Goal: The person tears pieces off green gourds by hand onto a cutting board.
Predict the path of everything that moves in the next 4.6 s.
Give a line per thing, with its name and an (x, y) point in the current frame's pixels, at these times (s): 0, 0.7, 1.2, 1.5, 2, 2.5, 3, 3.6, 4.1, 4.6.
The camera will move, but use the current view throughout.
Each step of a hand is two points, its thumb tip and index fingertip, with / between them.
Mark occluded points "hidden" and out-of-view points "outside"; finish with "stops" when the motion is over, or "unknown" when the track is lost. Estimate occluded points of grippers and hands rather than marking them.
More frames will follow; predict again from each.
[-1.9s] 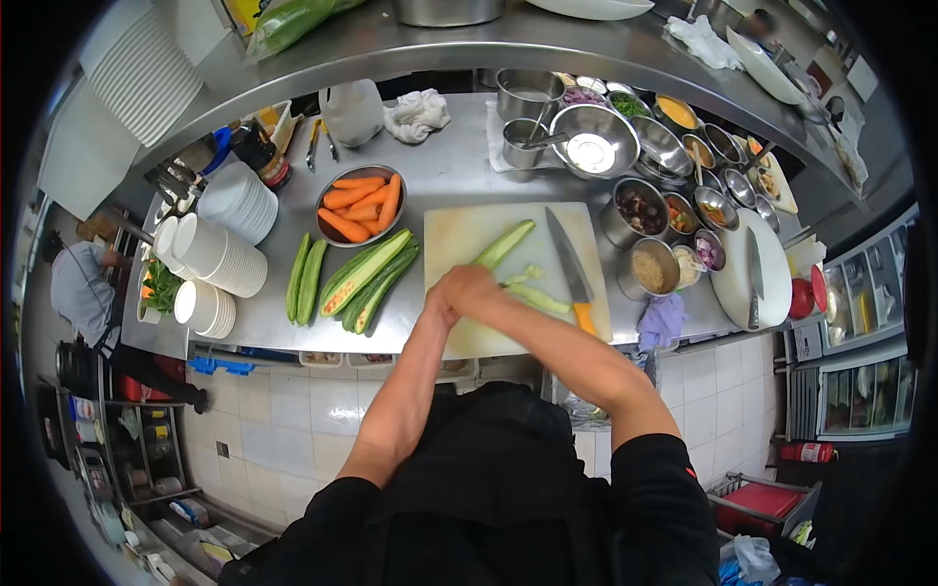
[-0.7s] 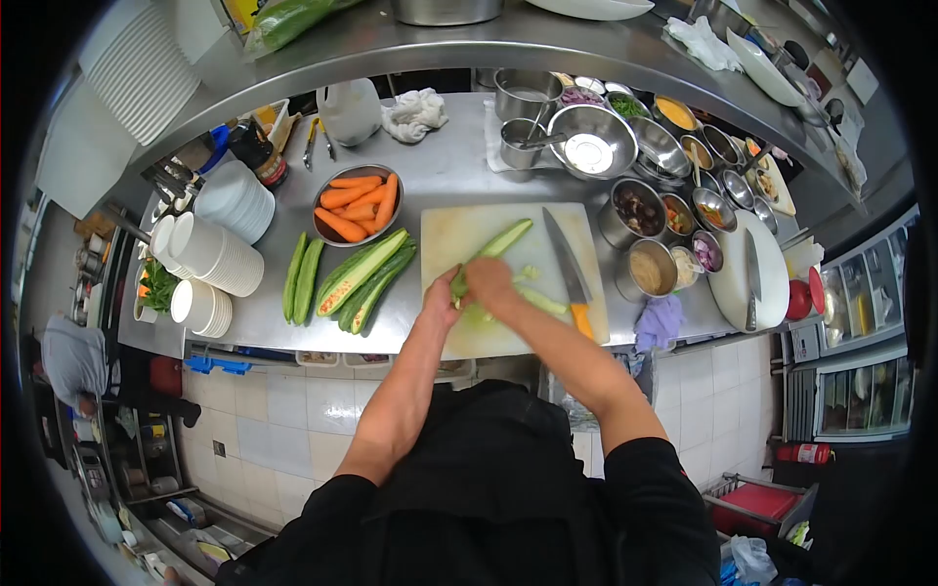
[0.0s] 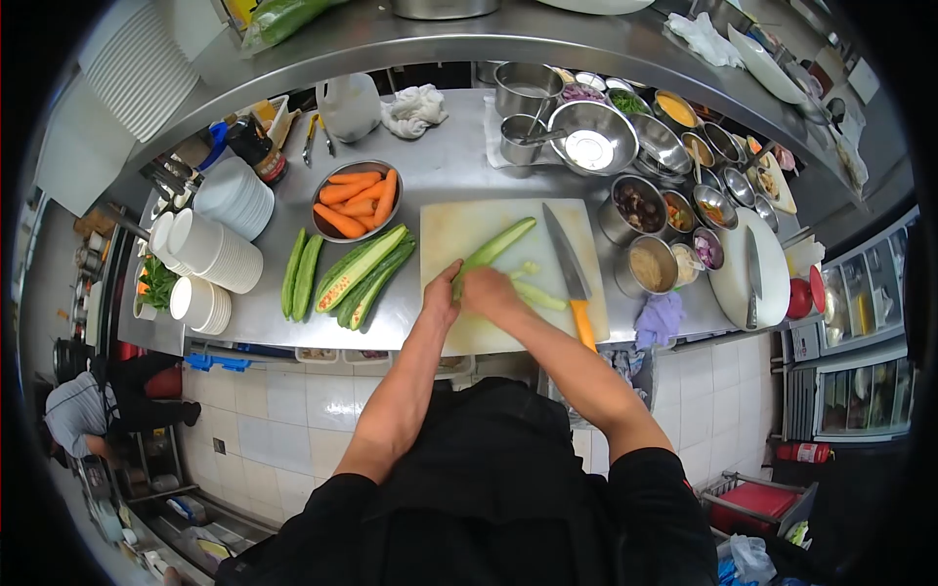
green gourd half: (494, 248) (491, 242) (495, 252) (496, 247) (506, 218) (466, 258) (478, 249) stops
small metal spoon: hidden hidden hidden (560, 281) (523, 207) (495, 239) hidden hidden hidden hidden
left hand: (456, 263)/(465, 260) (456, 266)/(472, 265) (456, 266)/(474, 270) (461, 257)/(466, 252) (492, 214)/(473, 183) (433, 272)/(449, 272) (437, 268)/(445, 261) (445, 269)/(454, 264) stops
right hand: (472, 285)/(475, 286) (466, 288)/(471, 282) (458, 306)/(465, 300) (513, 283)/(522, 272) (512, 218)/(519, 216) (498, 249)/(497, 245) (457, 283)/(458, 282) (474, 270)/(476, 271) (488, 254)/(489, 256) (489, 252)/(492, 254)

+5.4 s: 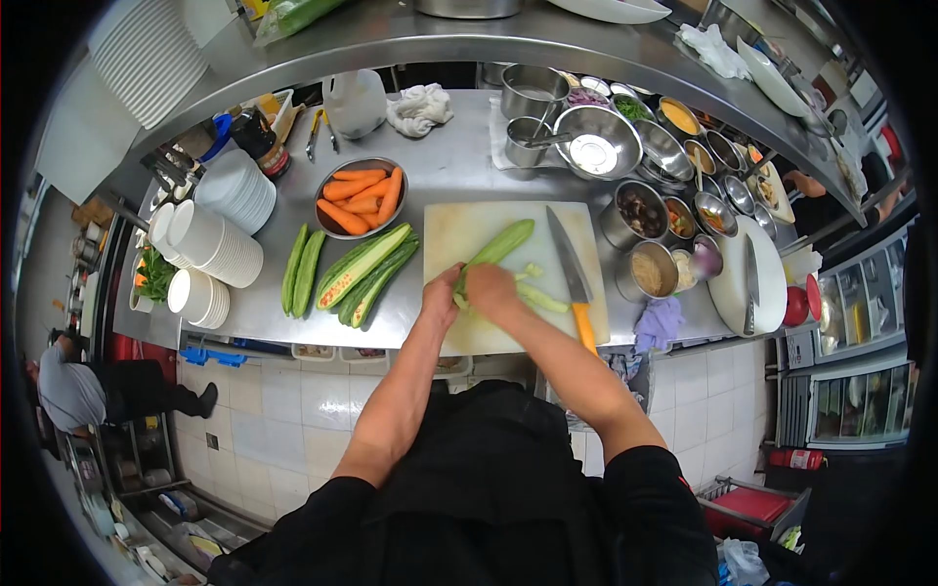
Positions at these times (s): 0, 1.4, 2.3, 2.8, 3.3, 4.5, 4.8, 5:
left hand: (456, 268)/(466, 262) (453, 272)/(464, 267) (456, 271)/(470, 269) (455, 274)/(468, 268) (459, 273)/(470, 269) (436, 266)/(472, 269) (439, 265)/(471, 266) (449, 266)/(472, 265)
right hand: (475, 284)/(479, 285) (456, 286)/(462, 282) (457, 296)/(460, 292) (458, 298)/(462, 294) (459, 296)/(460, 298) (451, 306)/(455, 301) (495, 305)/(499, 296) (520, 286)/(524, 279)

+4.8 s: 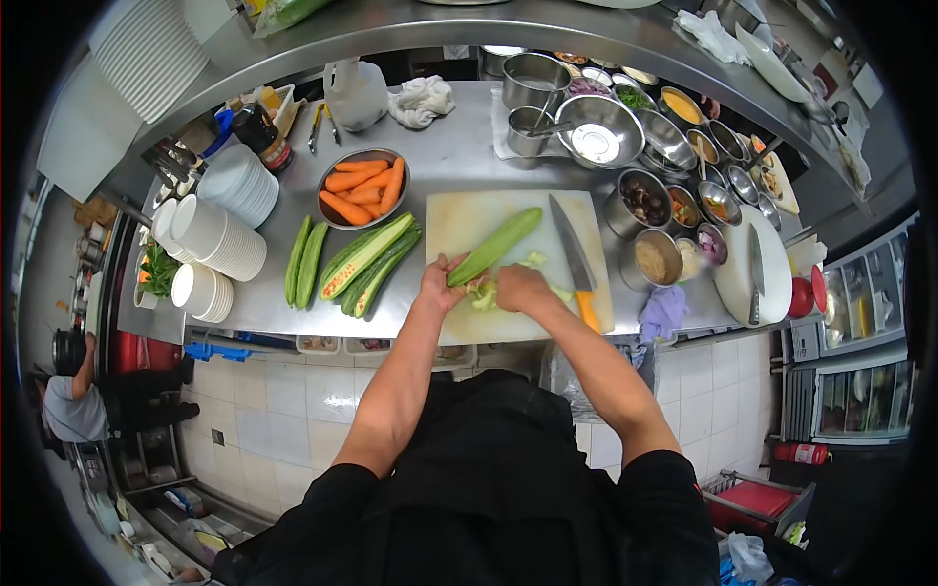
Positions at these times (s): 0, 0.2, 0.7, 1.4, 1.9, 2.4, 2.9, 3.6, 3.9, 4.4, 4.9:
green gourd half: (494, 246) (495, 246) (495, 242) (493, 212) (462, 204) (284, 255) (301, 247) stops
green gourd half: (366, 255) (366, 255) (366, 255) (366, 255) (366, 255) (366, 255) (366, 255) (373, 246) (430, 240) (466, 252) (489, 240)
small metal spoon: hidden (528, 249) (524, 249) (518, 249) (485, 281) (514, 272) (535, 263) (541, 272) (517, 257) (526, 237) (520, 254)
left hand: (442, 254)/(474, 254) (451, 255)/(475, 254) (455, 258)/(475, 257) (469, 253)/(474, 246) (454, 247)/(462, 241) (283, 285)/(286, 285) (380, 243)/(390, 246) (355, 279)/(338, 260) (416, 282)/(393, 263) (433, 263)/(444, 258) (452, 258)/(460, 253)
right hand: (497, 293)/(502, 284) (523, 274)/(527, 267) (461, 297)/(464, 293) (508, 253)/(515, 255) (476, 286)/(481, 281) (510, 275)/(513, 273) (530, 264)/(537, 266) (535, 275)/(543, 273) (516, 260)/(520, 252) (494, 240)/(492, 238) (473, 264)/(472, 260)

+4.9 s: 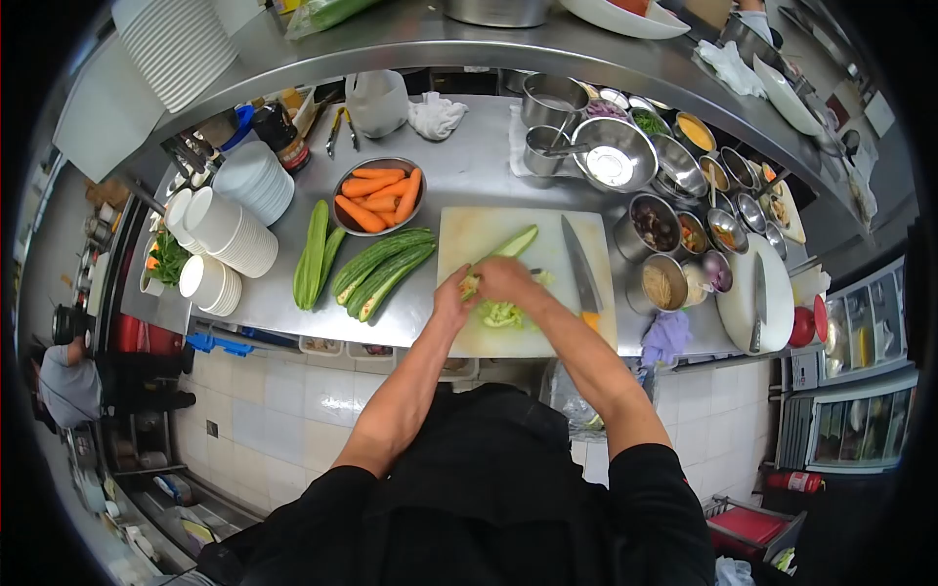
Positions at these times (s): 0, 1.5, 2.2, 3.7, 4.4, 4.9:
right hand: (484, 279)/(483, 275) (487, 283)/(492, 284) (471, 299)/(472, 301) (506, 268)/(508, 272) (504, 277)/(507, 276) (508, 258)/(514, 256)

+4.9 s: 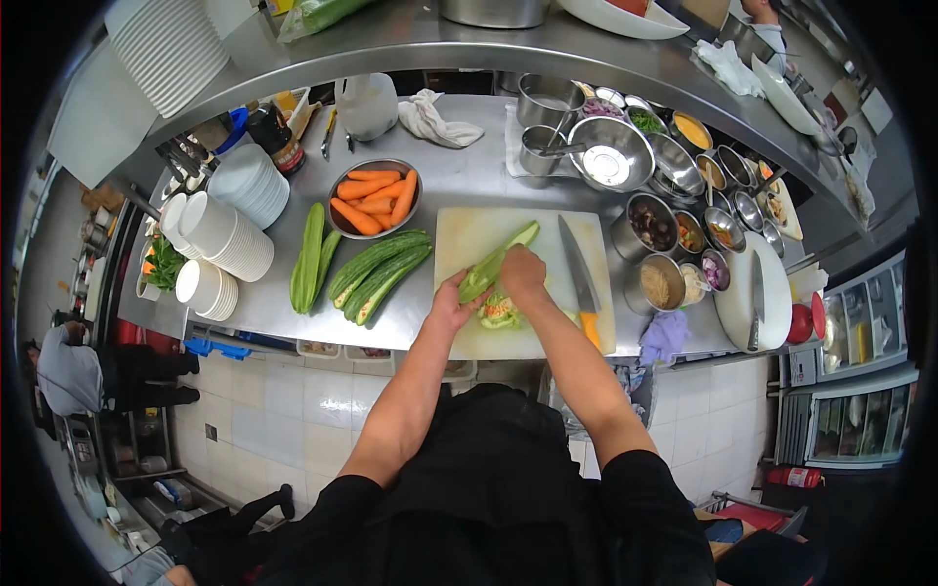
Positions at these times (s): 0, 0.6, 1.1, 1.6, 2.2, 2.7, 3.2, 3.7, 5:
green gourd half: (494, 262) (501, 255) (510, 234) (501, 214) (485, 263) (493, 256) stops
left hand: (465, 269)/(477, 265) (462, 268)/(479, 264) (500, 209)/(493, 182) (497, 189)/(490, 177) (447, 274)/(459, 270) (455, 272)/(466, 267) stops
right hand: (505, 260)/(511, 258) (474, 294)/(478, 294) (526, 233)/(538, 222) (509, 219)/(514, 222) (512, 256)/(516, 249) (461, 305)/(463, 303) (467, 298)/(469, 296) (467, 300)/(470, 300) (477, 282)/(482, 282)

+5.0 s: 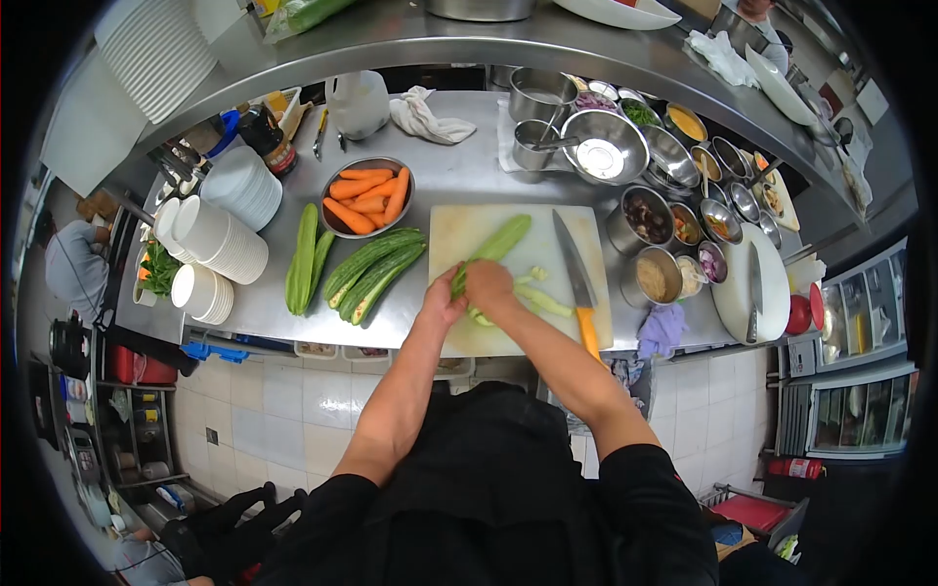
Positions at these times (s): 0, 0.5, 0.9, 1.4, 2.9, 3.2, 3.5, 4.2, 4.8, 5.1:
green gourd half: (492, 249) (495, 252) (499, 246) (498, 249) (493, 251) (489, 258) (493, 259) (492, 260) (477, 250) (436, 240)
small metal spoon: hidden hidden hidden hidden (535, 271) (524, 259) (490, 263) (538, 238) (531, 243) (529, 252)
left hand: (456, 267)/(468, 263) (457, 270)/(471, 265) (459, 269)/(471, 263) (458, 269)/(471, 265) (457, 270)/(465, 265) (454, 270)/(466, 266) (454, 273)/(465, 266) (455, 275)/(465, 269) (448, 284)/(446, 268) (406, 285)/(401, 268)
right hand: (472, 279)/(477, 279) (460, 296)/(465, 294) (472, 271)/(475, 268) (467, 284)/(469, 283) (525, 287)/(543, 276) (500, 261)/(502, 247) (477, 281)/(473, 272) (513, 249)/(510, 242) (514, 244)/(525, 242) (518, 258)/(528, 262)

